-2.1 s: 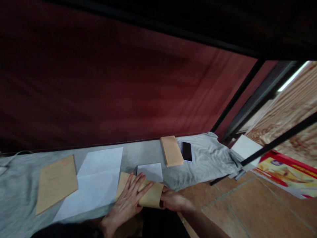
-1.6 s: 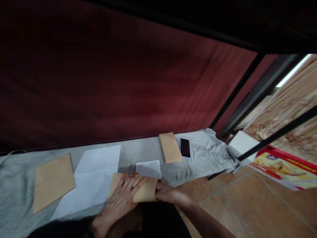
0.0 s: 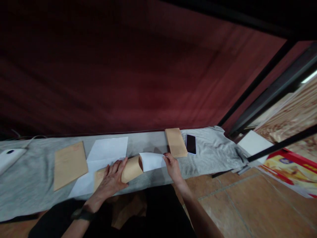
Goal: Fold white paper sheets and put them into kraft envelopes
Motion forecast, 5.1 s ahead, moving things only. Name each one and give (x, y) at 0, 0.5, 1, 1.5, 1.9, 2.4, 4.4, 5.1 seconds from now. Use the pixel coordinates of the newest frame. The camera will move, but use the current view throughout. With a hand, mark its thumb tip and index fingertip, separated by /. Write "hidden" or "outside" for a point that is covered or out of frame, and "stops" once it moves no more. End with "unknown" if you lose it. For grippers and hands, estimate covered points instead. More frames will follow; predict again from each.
kraft envelope: (119, 174) (122, 172) (121, 169) (124, 169) (133, 166) (136, 165) (150, 154) (147, 154)
small folded white paper: (153, 161) (156, 154) (155, 158) (153, 159) (154, 158) (155, 156) hidden hidden
left hand: (124, 182)/(126, 159) (126, 180)/(128, 158) (126, 176)/(127, 156) (129, 175)/(130, 156) (138, 175)/(138, 155) (141, 174)/(141, 154) (145, 169)/(143, 165) (151, 165)/(152, 158)
right hand: (164, 157)/(162, 157) (167, 153)/(165, 154) (165, 155)/(164, 159) (162, 158)/(160, 159) (156, 158)/(153, 159) (155, 160)/(153, 164) (159, 166)/(160, 167) (159, 172)/(153, 168)

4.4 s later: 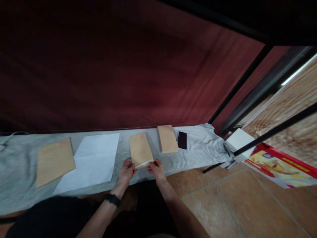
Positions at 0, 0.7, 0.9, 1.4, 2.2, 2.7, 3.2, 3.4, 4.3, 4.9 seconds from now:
left hand: (135, 165)/(134, 161) (142, 161)/(143, 154) (146, 151)/(147, 143) (146, 149)/(148, 141) (138, 177)/(142, 166) (137, 180)/(142, 167) (138, 182)/(142, 167) (139, 183)/(141, 168) (133, 167)/(136, 164) (131, 166)/(129, 165)
right hand: (150, 161)/(151, 162) (149, 168)/(144, 164) (150, 168)/(144, 163) (148, 168)/(144, 163) (149, 166)/(145, 162) (135, 157)/(131, 152) (135, 155)/(132, 148) (142, 168)/(137, 160) (146, 164)/(143, 164) (143, 174)/(143, 162)

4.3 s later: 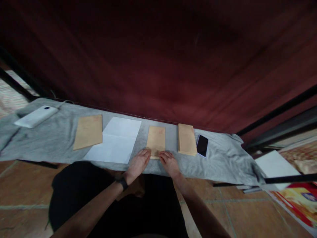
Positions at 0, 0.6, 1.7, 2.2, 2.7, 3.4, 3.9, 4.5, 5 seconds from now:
kraft envelope: (156, 141) (156, 142) (165, 145) (163, 145) (184, 136) (187, 138) stops
white paper sheet: (116, 139) (116, 139) (116, 139) (116, 139) (116, 139) (116, 139) (116, 139) (117, 142) (147, 148)
left hand: (150, 157)/(152, 155) (148, 155)/(146, 153) (163, 159)/(159, 152) (160, 158)/(157, 152) (180, 148)/(175, 141) (181, 148)/(180, 142) (148, 155)/(145, 146) (124, 162)/(133, 157) (157, 172)/(159, 167)
right hand: (161, 158)/(158, 156) (157, 166)/(159, 155) (168, 156)/(167, 159) (164, 166)/(169, 156) (192, 152)/(189, 153) (194, 151)/(194, 149) (181, 159)/(179, 155) unknown

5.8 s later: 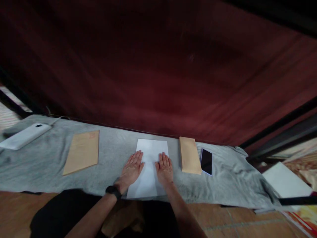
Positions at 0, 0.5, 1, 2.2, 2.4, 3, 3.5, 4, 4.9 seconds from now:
left hand: (142, 164)/(142, 154) (153, 151)/(153, 143) (148, 172)/(149, 159) (132, 181)/(133, 179) (135, 170)/(135, 172) (134, 166)/(134, 164) (155, 165)/(153, 156) (140, 166)/(138, 156) (156, 169)/(159, 160)
right hand: (158, 163)/(161, 155) (158, 151)/(159, 144) (156, 168)/(157, 157) (172, 180)/(169, 181) (172, 169)/(170, 170) (160, 167)/(160, 158) (155, 170)/(156, 160) (162, 170)/(167, 160) (159, 166)/(161, 157)

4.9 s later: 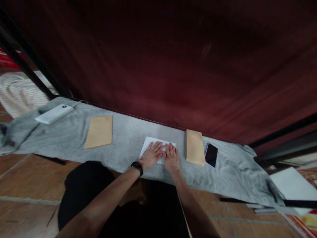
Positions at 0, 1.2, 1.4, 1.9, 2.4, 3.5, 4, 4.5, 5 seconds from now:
white paper sheet: (158, 151) (158, 150) (159, 147) (162, 146) (156, 146) (153, 153) stops
left hand: (162, 154)/(165, 148) (146, 153)/(146, 150) (150, 148)/(147, 148) (149, 147)/(144, 143) (144, 157)/(142, 153) (143, 158)/(142, 155) (155, 150)/(154, 141) (146, 164)/(148, 154) (143, 170)/(151, 164)
right hand: (165, 153)/(167, 145) (168, 158)/(171, 150) (158, 160)/(164, 148) (177, 150)/(170, 144) (168, 142)/(168, 140) (156, 155)/(158, 146) (157, 155)/(158, 146) (159, 154)/(159, 147) (161, 170)/(160, 160)

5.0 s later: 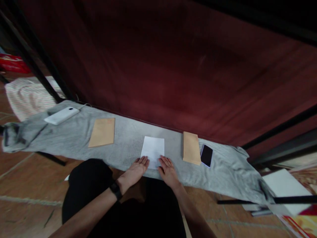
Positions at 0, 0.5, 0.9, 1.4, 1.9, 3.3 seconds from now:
left hand: (142, 169)/(150, 163) (142, 168)/(149, 163) (141, 170)/(149, 165) (142, 157)/(144, 156) (144, 151)/(145, 151) (159, 154)/(159, 146)
right hand: (159, 169)/(158, 160) (159, 171)/(158, 162) (165, 171)/(159, 165) (165, 165)/(161, 161) (167, 157)/(165, 157) (161, 154)/(161, 147)

